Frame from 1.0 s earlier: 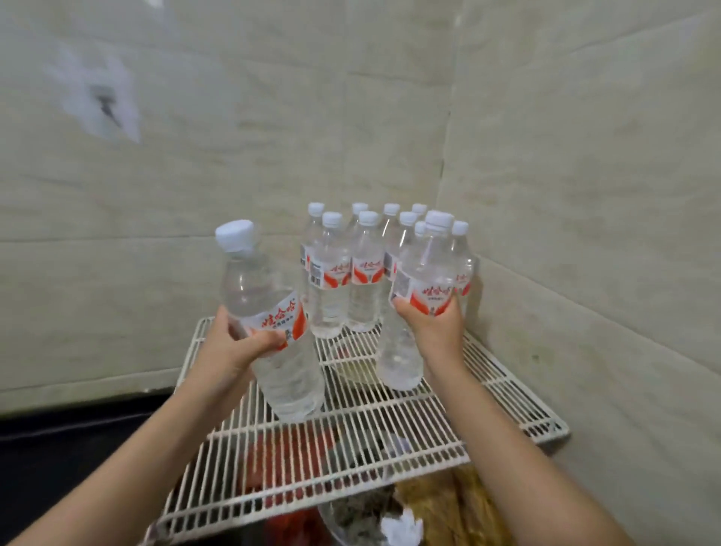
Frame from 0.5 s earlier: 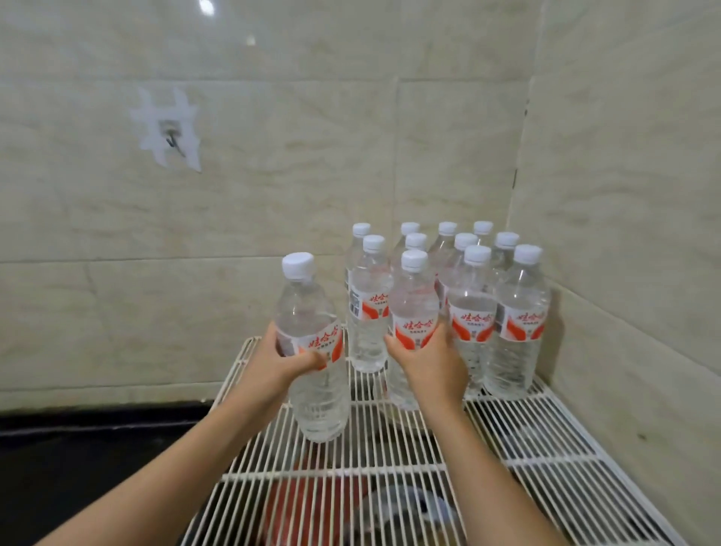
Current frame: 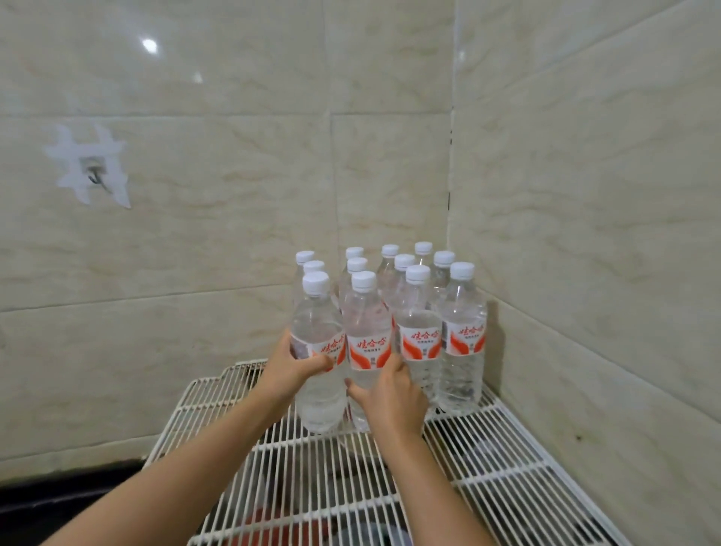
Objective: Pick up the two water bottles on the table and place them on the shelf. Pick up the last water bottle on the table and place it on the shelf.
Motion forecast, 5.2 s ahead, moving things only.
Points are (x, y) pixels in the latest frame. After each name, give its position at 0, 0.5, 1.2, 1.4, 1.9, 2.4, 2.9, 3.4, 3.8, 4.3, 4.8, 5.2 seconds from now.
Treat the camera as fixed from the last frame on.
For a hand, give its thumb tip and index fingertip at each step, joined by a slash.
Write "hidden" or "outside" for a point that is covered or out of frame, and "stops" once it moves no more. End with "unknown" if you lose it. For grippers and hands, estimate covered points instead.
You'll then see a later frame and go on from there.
left hand: (335, 370)/(322, 332) (333, 375)/(314, 343) (205, 428)/(175, 387) outside unknown
right hand: (347, 373)/(392, 347) (347, 363)/(399, 334) (208, 427)/(222, 422) outside unknown

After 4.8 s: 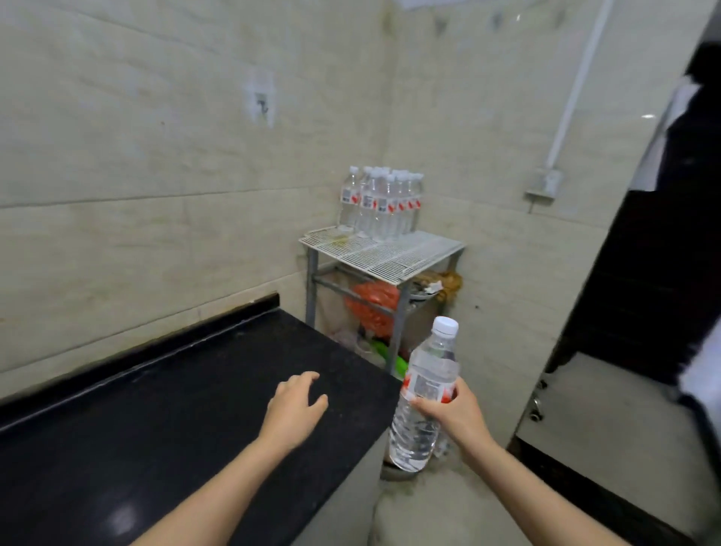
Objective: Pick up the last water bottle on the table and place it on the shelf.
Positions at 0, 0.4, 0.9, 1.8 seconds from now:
clear water bottle with red label: (425, 395) (538, 368) (517, 282) (430, 207)
left hand: (324, 390)/(316, 367) (426, 328)/(419, 313) (441, 271)/(431, 254) (429, 280)/(414, 262)
right hand: (408, 403)/(424, 380) (519, 370)/(536, 355) (506, 284)/(516, 275) (430, 206)/(435, 204)

